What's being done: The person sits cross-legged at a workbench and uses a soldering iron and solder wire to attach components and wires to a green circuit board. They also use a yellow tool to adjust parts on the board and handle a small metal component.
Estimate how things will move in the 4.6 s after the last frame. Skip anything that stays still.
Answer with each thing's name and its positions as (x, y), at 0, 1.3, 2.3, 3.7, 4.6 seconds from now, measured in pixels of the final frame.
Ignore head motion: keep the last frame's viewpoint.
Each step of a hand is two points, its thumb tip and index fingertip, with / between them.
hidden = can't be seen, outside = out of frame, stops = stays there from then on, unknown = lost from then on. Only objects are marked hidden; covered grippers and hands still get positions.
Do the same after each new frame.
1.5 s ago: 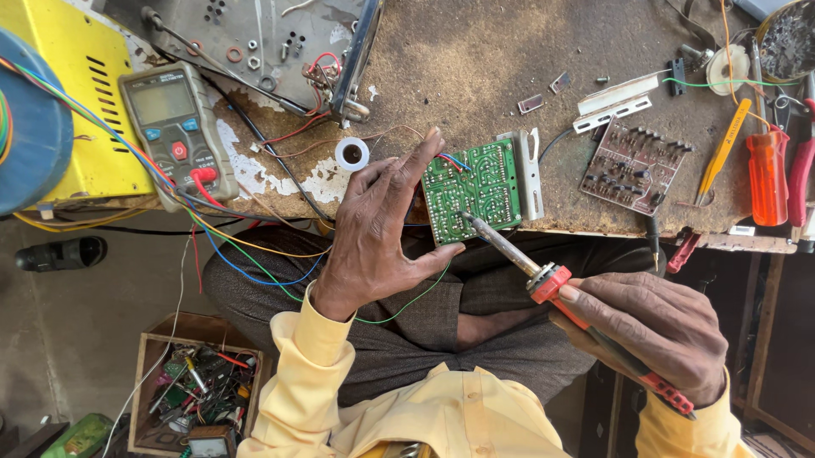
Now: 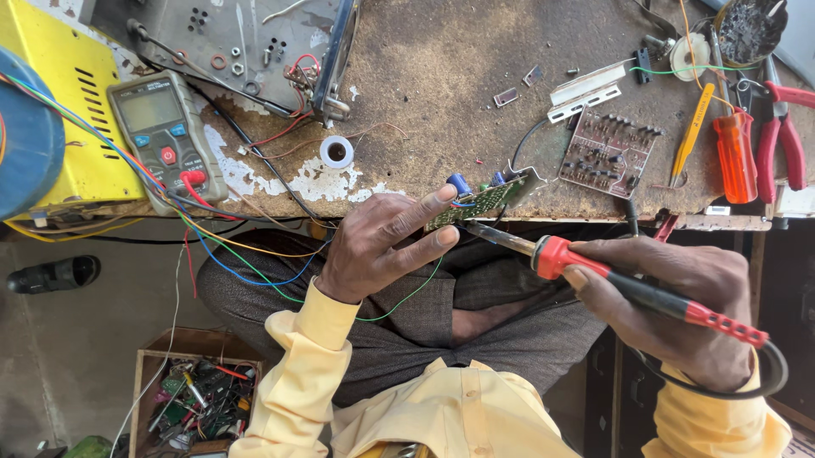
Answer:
green and brown circuit board with heat sink: (484, 200) (461, 178) (464, 176) (463, 179) (468, 183)
red and black soldering iron: (579, 267) (530, 293) (536, 288) (537, 281) (546, 282)
left hand: (432, 240)/(453, 231) (447, 233)/(414, 160) (447, 233)/(416, 161) (444, 231)/(416, 165) (443, 232)/(426, 184)
right hand: (570, 271)/(581, 242) (521, 305)/(545, 283) (525, 301)/(550, 276) (530, 299)/(550, 272) (540, 297)/(563, 271)

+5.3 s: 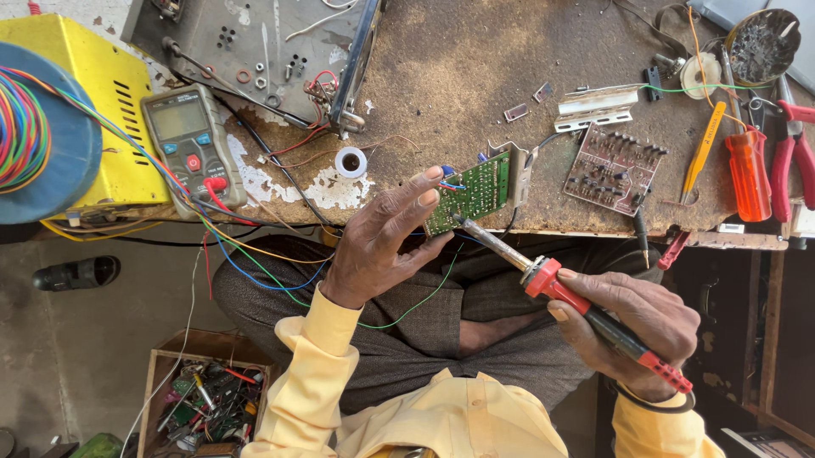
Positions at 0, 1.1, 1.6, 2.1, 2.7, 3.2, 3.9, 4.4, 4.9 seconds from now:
green and brown circuit board with heat sink: (474, 191) (466, 183) (466, 182) (466, 181) (466, 179) (464, 180) (477, 163) (407, 128) (418, 133)
red and black soldering iron: (555, 286) (550, 293) (547, 292) (554, 295) (545, 296) (549, 295) (659, 321) (758, 340) (721, 335)
left hand: (450, 239)/(433, 194) (450, 237)/(419, 160) (451, 236)/(420, 158) (452, 237)/(415, 156) (451, 235)/(414, 155) (449, 235)/(412, 154) (449, 219)/(455, 174) (376, 163)/(367, 163) (443, 157)/(440, 147)
right hand: (555, 298)/(575, 273) (545, 305)/(567, 282) (542, 306)/(565, 283) (548, 306)/(572, 284) (540, 309)/(562, 284) (543, 308)/(567, 284) (654, 328)/(677, 314) (775, 366)/(757, 337) (722, 349)/(732, 328)

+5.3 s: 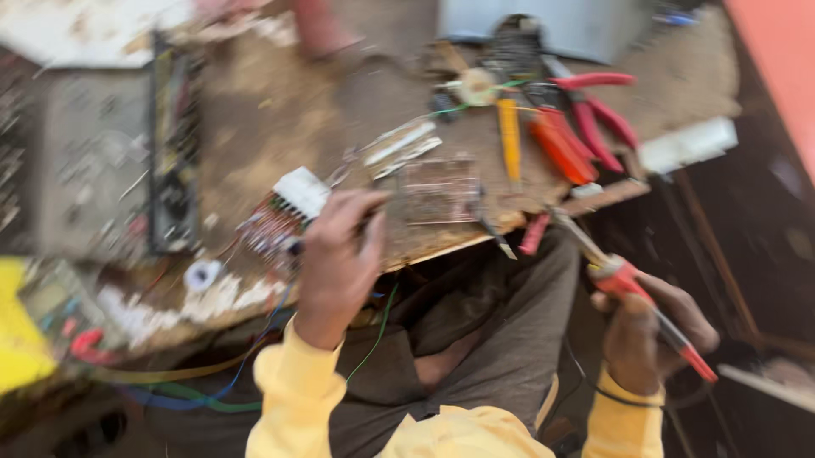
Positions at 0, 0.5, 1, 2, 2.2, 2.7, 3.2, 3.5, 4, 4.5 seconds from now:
red and black soldering iron: (628, 288) (618, 281) (615, 279) (636, 253) (622, 251) (620, 248) (625, 240) (560, 280) (523, 294) (518, 291)
small square circuit board with black components: (441, 192) (441, 192) (441, 192) (444, 195) (444, 193) (453, 191) (463, 175) (400, 203) (379, 209) (380, 213)
left hand: (377, 217)/(379, 196) (397, 208)/(402, 195) (416, 207)/(409, 201) (414, 203)/(404, 190) (421, 193)/(414, 192) (440, 205)/(418, 183) (436, 194)/(422, 175) (413, 239)/(406, 217) (365, 241)/(389, 206) (361, 248)/(387, 211)
right hand: (642, 298)/(629, 278) (633, 300)/(624, 276) (631, 297)/(621, 275) (656, 283)/(641, 255) (645, 278)/(629, 252) (641, 279)/(629, 252) (641, 278)/(628, 249) (564, 273)/(572, 252) (524, 307)/(535, 276) (519, 307)/(531, 272)

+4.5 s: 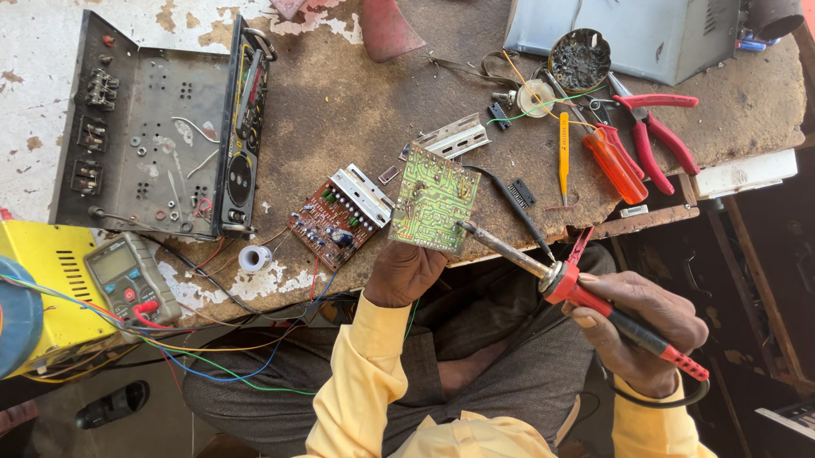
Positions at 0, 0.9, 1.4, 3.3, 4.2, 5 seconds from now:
red and black soldering iron: (574, 291) (584, 275) (579, 267) hidden hidden hidden
small square circuit board with black components: (436, 200) (440, 201) (437, 196) (513, 160) stops
left hand: (411, 232)/(438, 200) (425, 228)/(433, 193) (424, 223)/(432, 190) (373, 312)/(369, 299) (384, 342)/(360, 326) (382, 331)/(353, 323)
right hand: (575, 308)/(590, 275) (583, 295)/(597, 261) (577, 290)/(592, 256) (538, 287)/(532, 255) (402, 342)/(389, 323) (386, 337)/(377, 318)

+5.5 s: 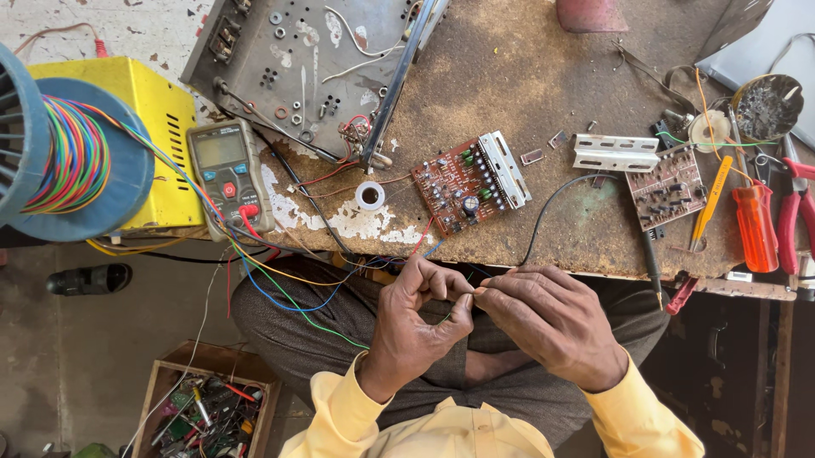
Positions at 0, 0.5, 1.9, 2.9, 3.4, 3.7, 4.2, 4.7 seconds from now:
green and brown circuit board with heat sink: (470, 183) (470, 183) (470, 183) (460, 197) (455, 200) stops
left hand: (470, 302)/(442, 294) (469, 322)/(450, 302) (466, 320)/(465, 307) (464, 238)/(413, 142) (462, 244)/(404, 143) (459, 248)/(402, 142) stops
right hand: (489, 319)/(484, 288) (480, 329)/(493, 315) (476, 319)/(483, 298) (457, 183)/(447, 162) (466, 191)/(445, 168) (463, 197)/(442, 173) (455, 194)/(435, 173) (462, 199)/(437, 178)

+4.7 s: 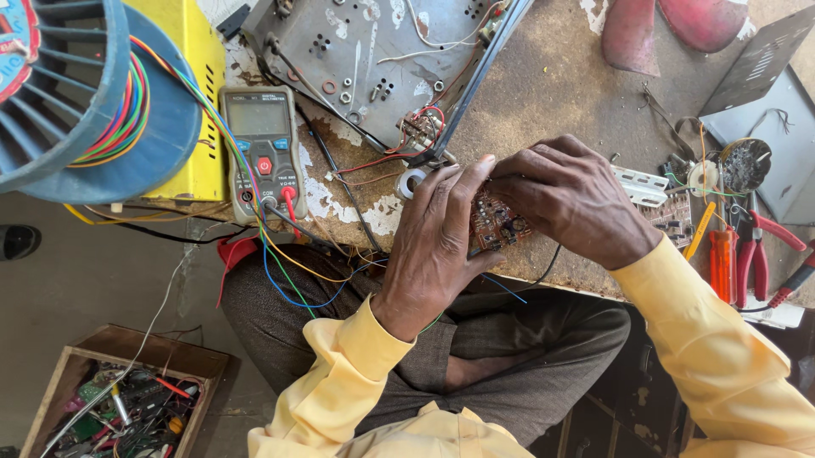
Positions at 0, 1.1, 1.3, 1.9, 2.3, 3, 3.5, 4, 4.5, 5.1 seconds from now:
green and brown circuit board with heat sink: (500, 216) (454, 218) (516, 207) (519, 201) (515, 198) (514, 201) (514, 201) (511, 204) (513, 205) (520, 208)
yellow tweezers: (699, 233) (699, 233) (737, 239) (692, 207) (591, 215) (563, 217) (552, 221) (553, 225) (648, 220) (698, 140)
left hand: (498, 261)/(485, 156) (446, 283)/(437, 212) (491, 262)/(489, 192) (497, 257)/(496, 185) (495, 257)/(498, 183) (495, 256)/(497, 184) (493, 256)/(500, 184) (491, 258)/(499, 187) (496, 259)/(498, 192) (500, 259)/(504, 193)
right hand: (508, 214)/(488, 189) (687, 221)/(683, 197) (697, 247)/(700, 231) (661, 232)/(659, 218) (532, 222)/(558, 218) (514, 227)/(534, 219) (511, 234)/(522, 223) (512, 234)/(520, 222) (585, 222)/(601, 216) (597, 183)/(612, 150)

